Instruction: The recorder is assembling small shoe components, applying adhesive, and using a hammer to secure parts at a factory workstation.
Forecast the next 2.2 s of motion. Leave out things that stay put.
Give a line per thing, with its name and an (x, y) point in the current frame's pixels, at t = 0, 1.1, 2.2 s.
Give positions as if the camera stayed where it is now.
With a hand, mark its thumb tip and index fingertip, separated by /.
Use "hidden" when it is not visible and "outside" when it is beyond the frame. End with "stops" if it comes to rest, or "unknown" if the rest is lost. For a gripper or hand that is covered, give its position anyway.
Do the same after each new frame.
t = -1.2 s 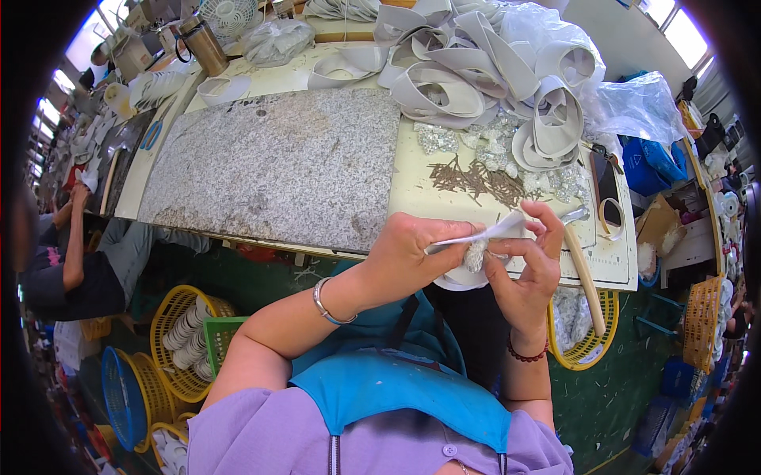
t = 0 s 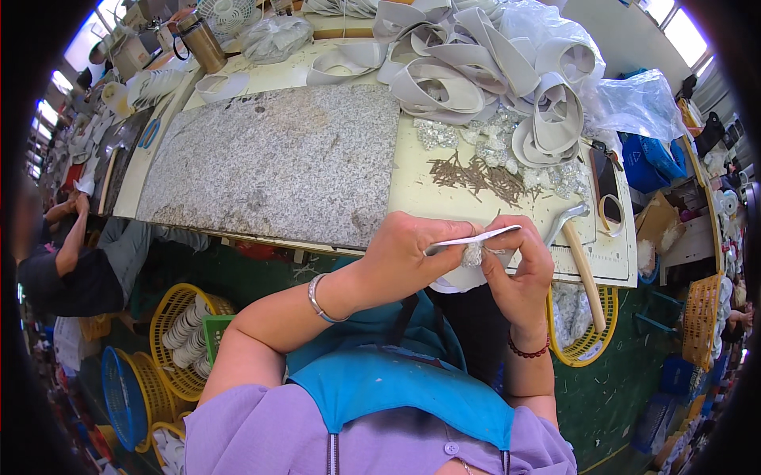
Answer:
right hand: (481, 255)/(492, 248) (492, 254)/(497, 252) (479, 263)/(492, 264)

